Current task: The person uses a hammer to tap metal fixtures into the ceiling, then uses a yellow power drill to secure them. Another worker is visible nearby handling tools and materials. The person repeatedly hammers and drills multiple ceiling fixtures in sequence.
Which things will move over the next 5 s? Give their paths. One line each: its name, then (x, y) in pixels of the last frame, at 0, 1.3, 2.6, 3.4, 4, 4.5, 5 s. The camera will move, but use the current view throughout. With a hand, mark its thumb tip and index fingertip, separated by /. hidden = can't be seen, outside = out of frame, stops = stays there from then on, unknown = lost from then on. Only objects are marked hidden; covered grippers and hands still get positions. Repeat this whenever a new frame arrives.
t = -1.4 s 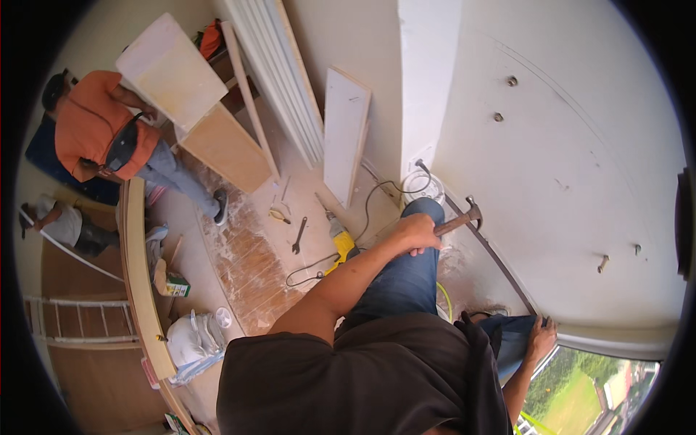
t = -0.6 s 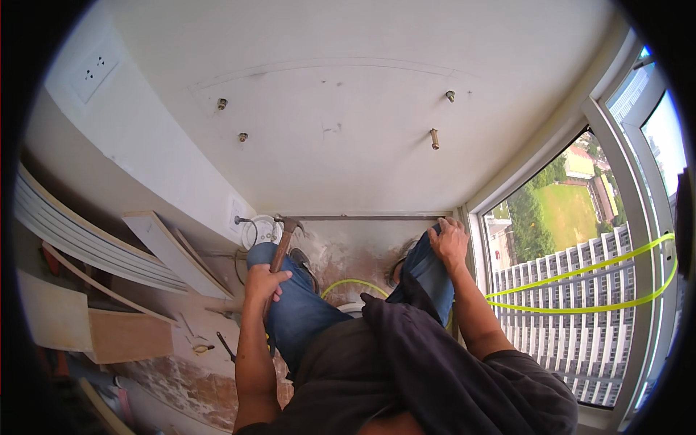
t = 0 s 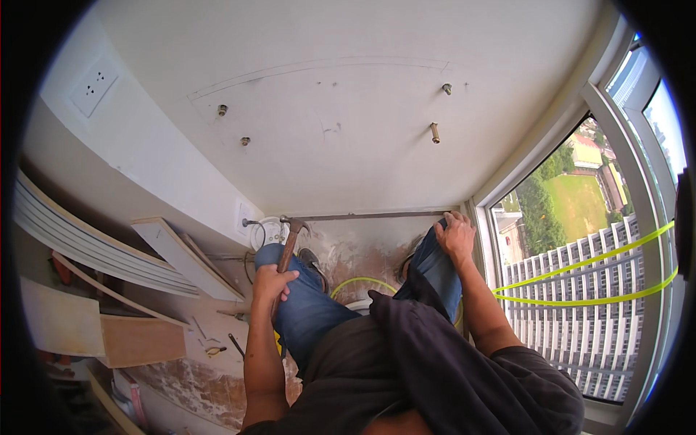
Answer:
right hand: (437, 225)/(446, 215) (439, 131)/(429, 139) (438, 137)/(434, 145) (439, 137)/(430, 142) (432, 121)/(425, 133) (430, 130)/(426, 132) (446, 172)/(454, 175)

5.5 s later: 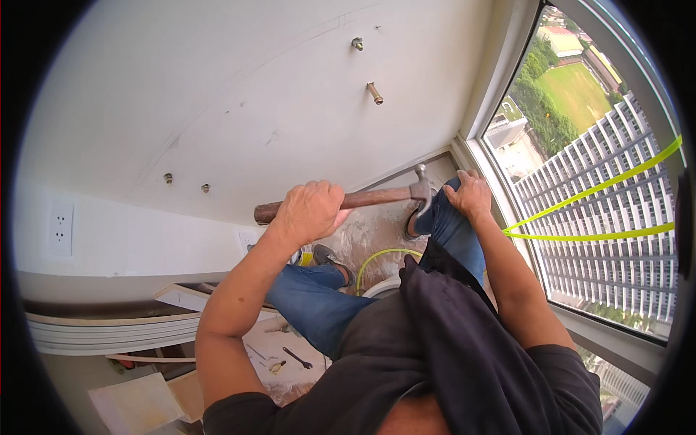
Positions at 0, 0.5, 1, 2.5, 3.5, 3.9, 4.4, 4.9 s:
claw hammer with wooden handle: (357, 200) (335, 149) (352, 161) (338, 151) (342, 147) (344, 146) (337, 146) (368, 175)
left hand: (344, 212)/(330, 200) (332, 163)/(306, 157) (347, 176)/(324, 167) (334, 163)/(317, 162) (345, 162)/(325, 163) (344, 160)/(323, 166) (340, 164)/(322, 165) (366, 186)/(347, 183)
right hand: (448, 187)/(461, 173) (443, 184)/(454, 177) (441, 185)/(452, 179) stops

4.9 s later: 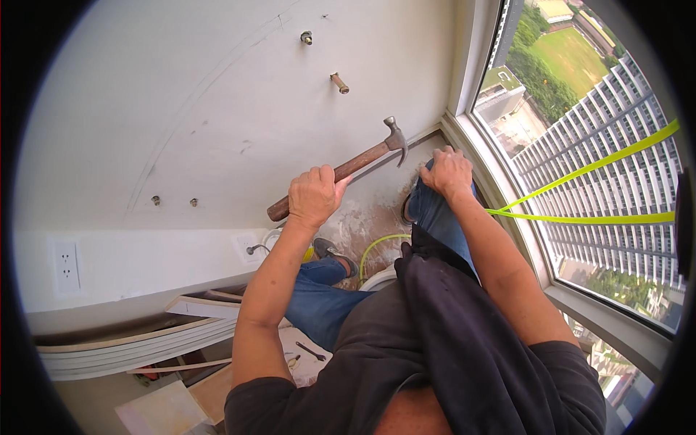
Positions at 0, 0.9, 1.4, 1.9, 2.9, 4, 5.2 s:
claw hammer with wooden handle: (346, 170) (347, 196) (357, 197) (326, 167) (291, 262) stops
left hand: (346, 181)/(326, 181) (339, 202)/(315, 187) (352, 206)/(327, 198) (325, 181)/(300, 186) (294, 279)/(299, 292) stops
right hand: (425, 168)/(436, 159) (424, 168)/(435, 158) (424, 168)/(435, 159) (426, 168)/(437, 159) (357, 80)/(364, 84) (370, 74)/(365, 85) (340, 72)/(345, 81)

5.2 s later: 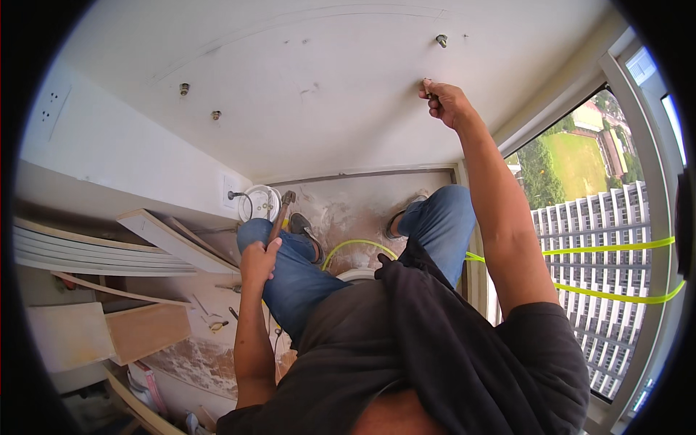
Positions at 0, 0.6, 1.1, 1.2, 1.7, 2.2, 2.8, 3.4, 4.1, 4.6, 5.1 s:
right hand: (423, 79)/(421, 89) (425, 88)/(424, 99) (427, 93)/(426, 100) (426, 91)/(425, 97) (425, 86)/(423, 94) (424, 88)/(422, 95) (411, 100)/(409, 97) (430, 90)/(430, 98) (422, 79)/(419, 95) stops

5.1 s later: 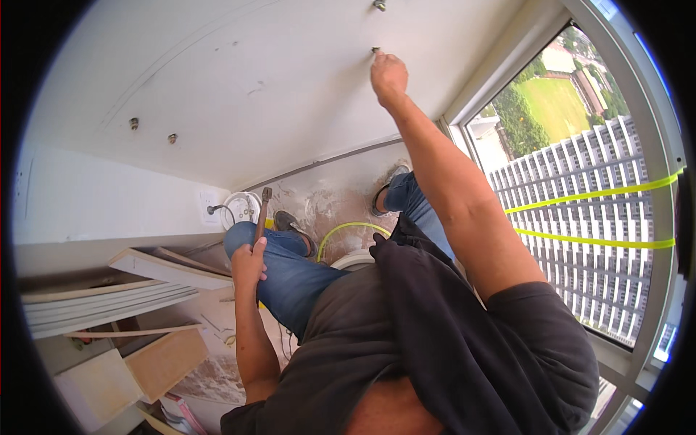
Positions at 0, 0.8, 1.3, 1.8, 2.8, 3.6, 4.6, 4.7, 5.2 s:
claw hammer with wooden handle: (261, 221) (266, 223) (260, 226) (261, 226) (235, 258) (284, 241) (268, 254) stops
brass-colored sleeve anchor bolt: (377, 53) (382, 57) (383, 56) (387, 62) (273, 246) (307, 252) (289, 247) stops
left hand: (263, 238)/(260, 257) (266, 239)/(264, 260) (261, 242)/(260, 262) (263, 244)/(262, 264) (255, 265)/(258, 263) (304, 258)/(302, 252) (280, 259)/(281, 253) stops
right hand: (376, 50)/(377, 63) (378, 53)/(380, 70) (379, 54)/(384, 67) (386, 63)/(394, 76) (261, 236)/(268, 252) (296, 248)/(310, 253) (311, 225)/(302, 229) (312, 228)/(303, 229) (308, 234)/(306, 232)

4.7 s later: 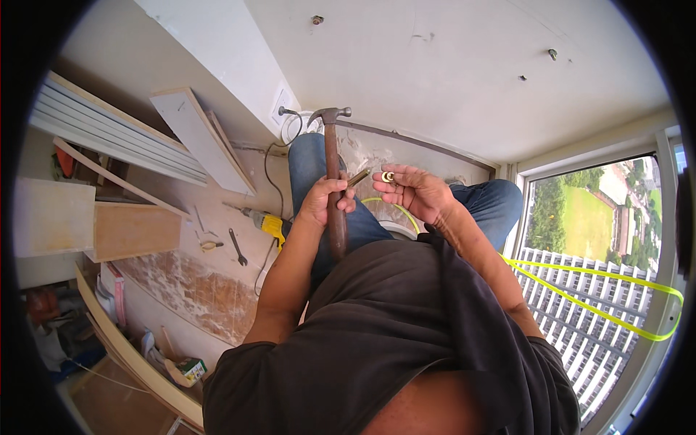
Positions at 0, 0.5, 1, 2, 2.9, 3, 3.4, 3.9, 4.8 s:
claw hammer with wooden handle: (333, 172) (334, 173) (334, 175) (348, 171) (343, 168) (352, 174) (342, 202) (348, 219) (330, 201)
brass-colored sleeve anchor bolt: (359, 177) (359, 180) (368, 186) (373, 189) (396, 148) (401, 150) (392, 155) (391, 184) (401, 163)
left hand: (343, 183)/(345, 179) (344, 183)/(344, 183) (342, 186)/(349, 181) (361, 185)/(362, 182) (346, 191)/(338, 179) (351, 202)/(345, 196) (343, 233)/(335, 226) (346, 238)/(339, 236) (340, 219)/(324, 221)
right hand: (396, 172)/(383, 169) (388, 175)/(384, 173) (384, 179)/(378, 181) (383, 182)/(383, 187) (407, 143)/(399, 151) (409, 144)/(400, 151) (400, 148)/(394, 158) (391, 166)/(388, 172) (400, 148)/(396, 159)

